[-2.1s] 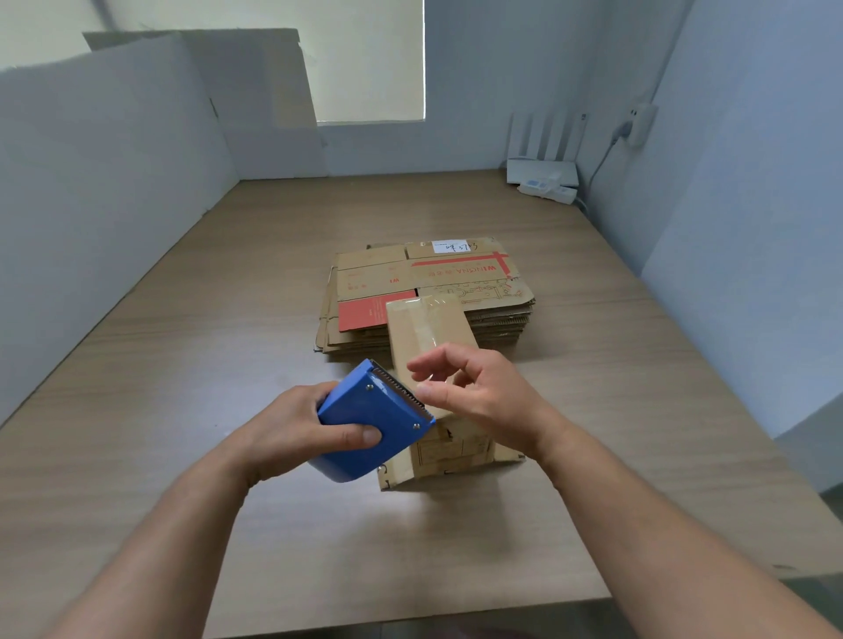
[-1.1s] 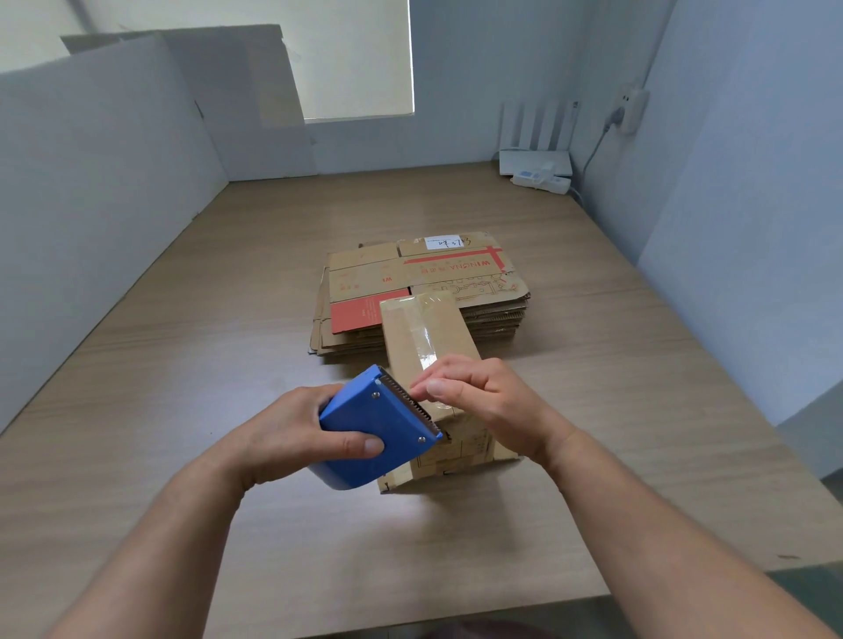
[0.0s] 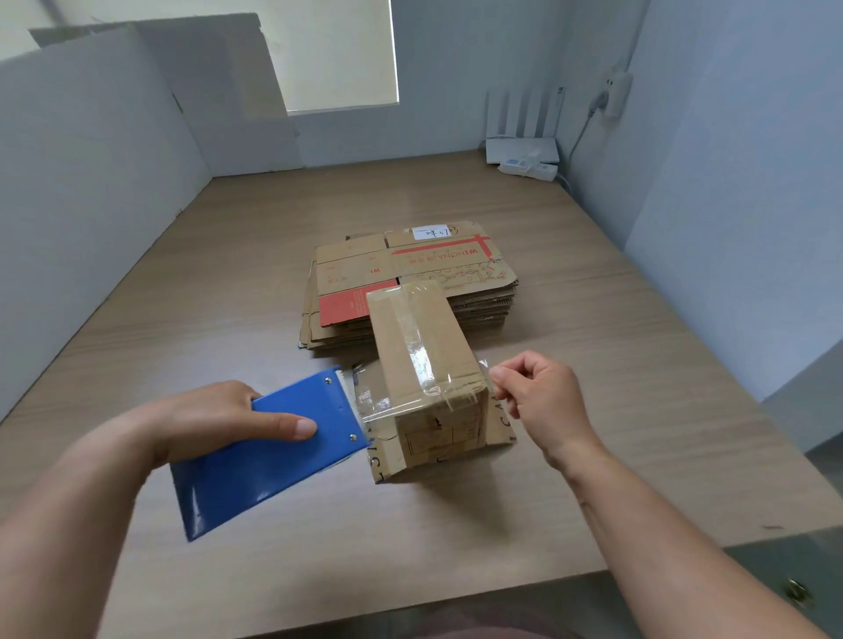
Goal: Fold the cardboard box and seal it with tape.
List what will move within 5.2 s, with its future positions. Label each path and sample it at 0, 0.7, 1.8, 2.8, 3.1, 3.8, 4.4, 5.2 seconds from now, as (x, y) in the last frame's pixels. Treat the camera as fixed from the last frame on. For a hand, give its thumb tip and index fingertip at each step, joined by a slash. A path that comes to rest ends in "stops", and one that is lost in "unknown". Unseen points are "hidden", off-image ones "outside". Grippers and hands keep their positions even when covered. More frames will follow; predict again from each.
blue tape dispenser: (263, 448) (322, 437) (264, 469) stops
left hand: (313, 434)/(286, 450) (370, 412)/(330, 437) (317, 435)/(283, 440) (408, 382)/(370, 382) (387, 391)/(392, 395) (417, 422)/(403, 360) (404, 419)/(395, 365) (403, 459)/(384, 413)
right hand: (494, 370)/(494, 381) (499, 394)/(518, 393) (472, 382)/(484, 397) (416, 377)/(477, 363) (470, 360)/(483, 385) (448, 411)/(441, 348) (472, 401)/(440, 367) (466, 405)/(451, 360)

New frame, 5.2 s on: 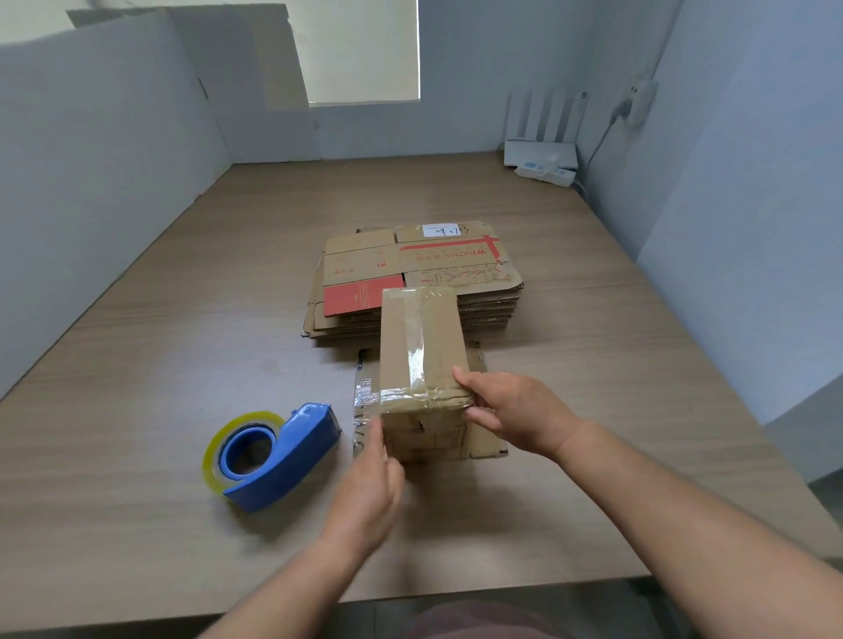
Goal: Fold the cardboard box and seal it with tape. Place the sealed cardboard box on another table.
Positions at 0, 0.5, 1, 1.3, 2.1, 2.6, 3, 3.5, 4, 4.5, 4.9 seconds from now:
narrow plain cardboard box: (423, 374) (422, 374) (432, 385) (459, 424) (433, 375) (463, 379) (465, 379) (423, 383) (390, 389) outside hidden
left hand: (393, 452)/(378, 406) (387, 420)/(390, 388) (376, 341)/(373, 348) (411, 356)/(418, 377) (385, 371)/(369, 312) (430, 440)/(423, 366) (450, 429)/(415, 331) (389, 374)/(367, 351) (326, 405)/(336, 427) outside unknown
right hand: (460, 404)/(448, 358) (462, 405)/(452, 367) (485, 331)/(471, 341) (493, 339)/(471, 374) (497, 360)/(502, 328) (487, 336)/(531, 260) (503, 276)/(522, 293) (469, 385)/(490, 405) (462, 382)/(475, 390) (389, 531)/(415, 539) outside

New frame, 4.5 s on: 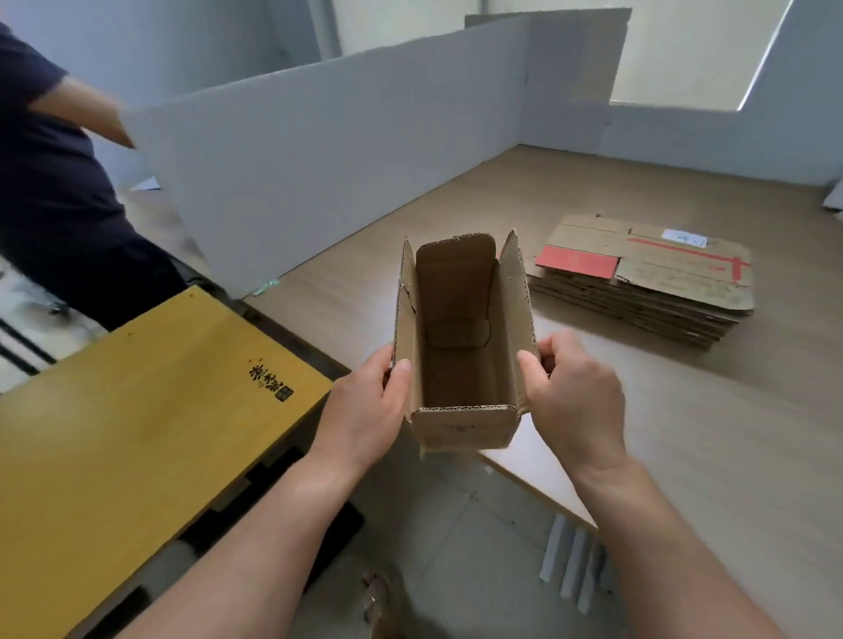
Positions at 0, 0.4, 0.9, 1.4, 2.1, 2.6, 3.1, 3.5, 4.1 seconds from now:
narrow plain cardboard box: (462, 343) (254, 426) outside outside outside outside outside outside hidden
left hand: (406, 357)/(405, 388) (201, 450)/(204, 481) outside outside outside outside outside outside (45, 529)/(59, 490)
right hand: (525, 347)/(538, 359) (335, 394)/(353, 402) outside outside outside outside outside outside (67, 539)/(105, 494)

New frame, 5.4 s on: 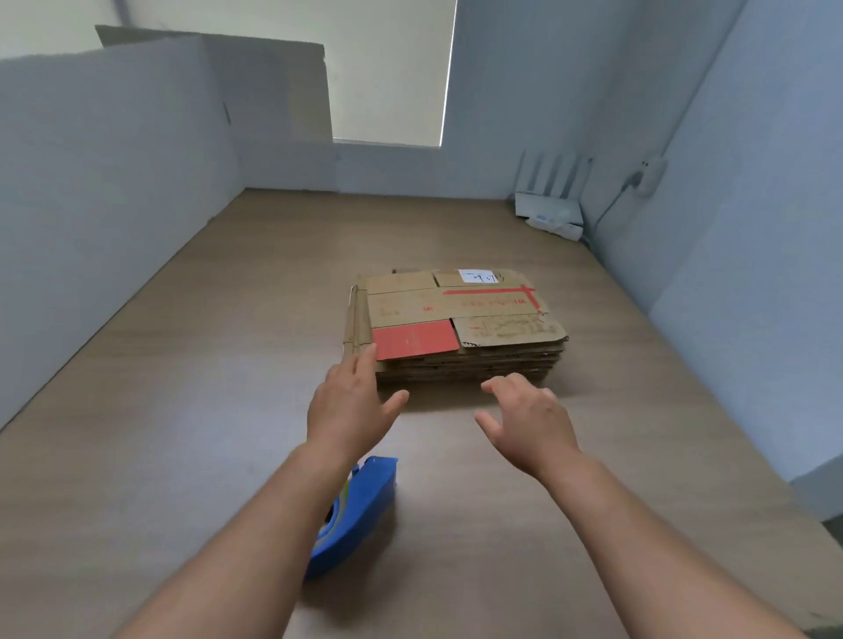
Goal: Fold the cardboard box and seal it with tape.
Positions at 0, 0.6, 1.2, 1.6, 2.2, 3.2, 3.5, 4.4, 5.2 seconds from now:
cardboard box with red print: (457, 312) (456, 313) (490, 297) (497, 302) (522, 423) (508, 416) (513, 414) (498, 412) (500, 429)
left hand: (403, 382)/(369, 335) (424, 357)/(378, 321) (437, 313)/(422, 317) (409, 283)/(417, 306) (495, 437)/(452, 389) (472, 422)/(449, 363) (475, 421)/(447, 351) (487, 395)/(453, 376) (455, 383)/(456, 414)
right hand: (477, 406)/(481, 379) (523, 349)/(560, 313) (566, 323)/(592, 302) (628, 262)/(624, 268) (614, 359)/(618, 356) (568, 405)/(592, 327) (580, 347)/(601, 296) (553, 306)/(536, 318) (564, 364)/(531, 400)

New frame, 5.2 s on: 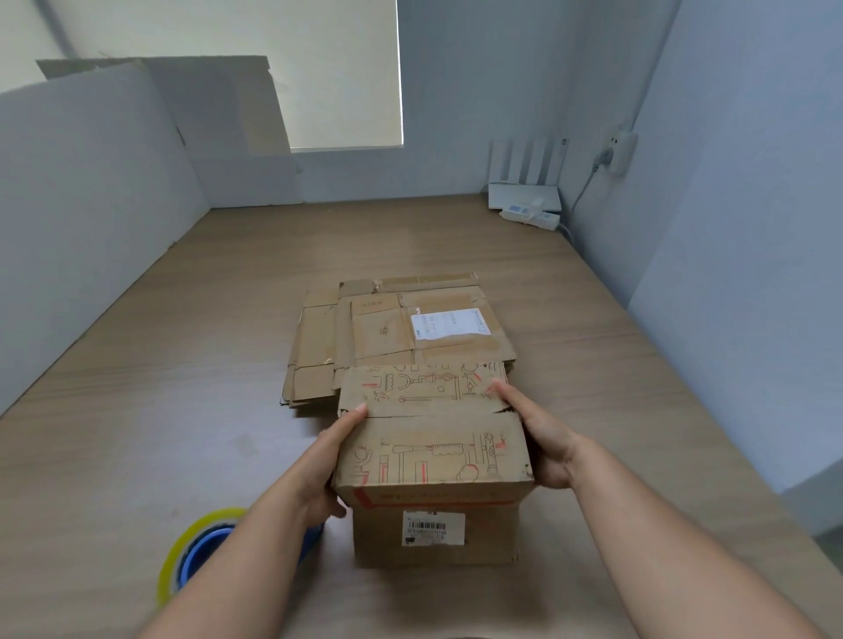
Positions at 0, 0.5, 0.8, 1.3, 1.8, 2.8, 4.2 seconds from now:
blue tape dispenser: (217, 551) (217, 551) (217, 551) (217, 551) (217, 551) (239, 558) (401, 475)
cardboard box with red print: (433, 455) (438, 442) (438, 482) (445, 467) (447, 499) (438, 480) (466, 496)
left hand: (368, 412)/(380, 443) (374, 424)/(388, 428) (374, 469)/(390, 479) (369, 454)/(386, 455) (375, 477)/(355, 442) (306, 546)/(236, 547) (429, 495)/(409, 465)
right hand: (490, 382)/(465, 421) (512, 378)/(467, 404) (510, 422)/(474, 444) (520, 411)/(474, 431) (500, 442)/(501, 413) (477, 477)/(475, 431) (479, 472)/(463, 445)

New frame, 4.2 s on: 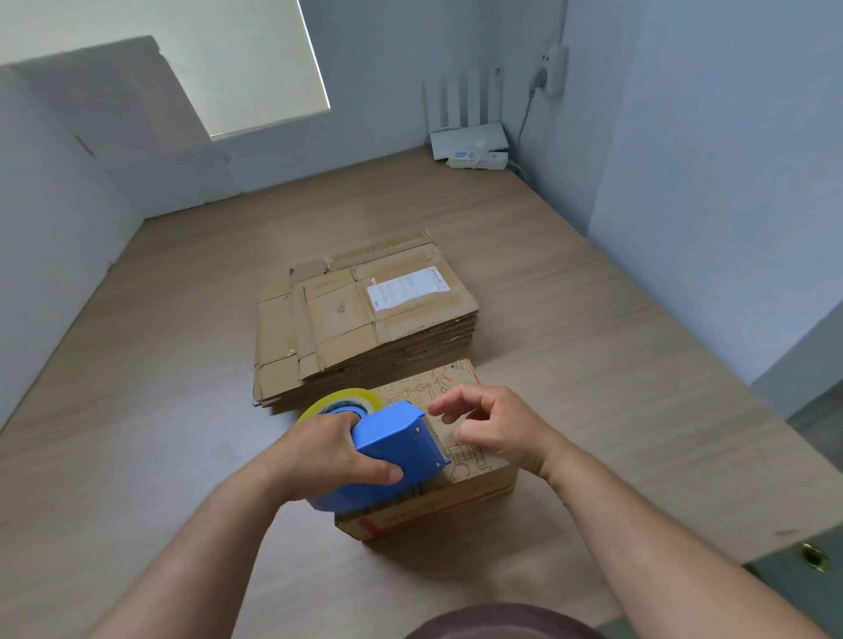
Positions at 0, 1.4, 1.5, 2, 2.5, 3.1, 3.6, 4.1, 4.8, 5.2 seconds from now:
blue tape dispenser: (373, 451) (369, 425) (370, 425) (372, 424) (261, 457) (265, 480) (242, 489) (250, 497) stops
cardboard box with red print: (441, 461) (441, 461) (438, 453) (431, 453) (399, 455) (380, 455) (391, 457) (400, 454) (413, 474) (416, 466)
left hand: (403, 464)/(381, 439) (426, 408)/(384, 418) (426, 410)/(384, 418) (428, 409)/(382, 416) (319, 447)/(293, 457) (307, 451)/(282, 449) (280, 476)/(254, 495) (334, 438)/(337, 429) (430, 545)/(367, 545) (427, 528)/(367, 536)
right hand: (451, 430)/(428, 408) (507, 397)/(508, 409) (490, 400)/(496, 416) (470, 388)/(487, 408) (472, 391)/(489, 414) (475, 392)/(489, 414) (472, 389)/(488, 413) (470, 388)/(485, 412) (377, 410)/(414, 350) (412, 508)/(404, 451)

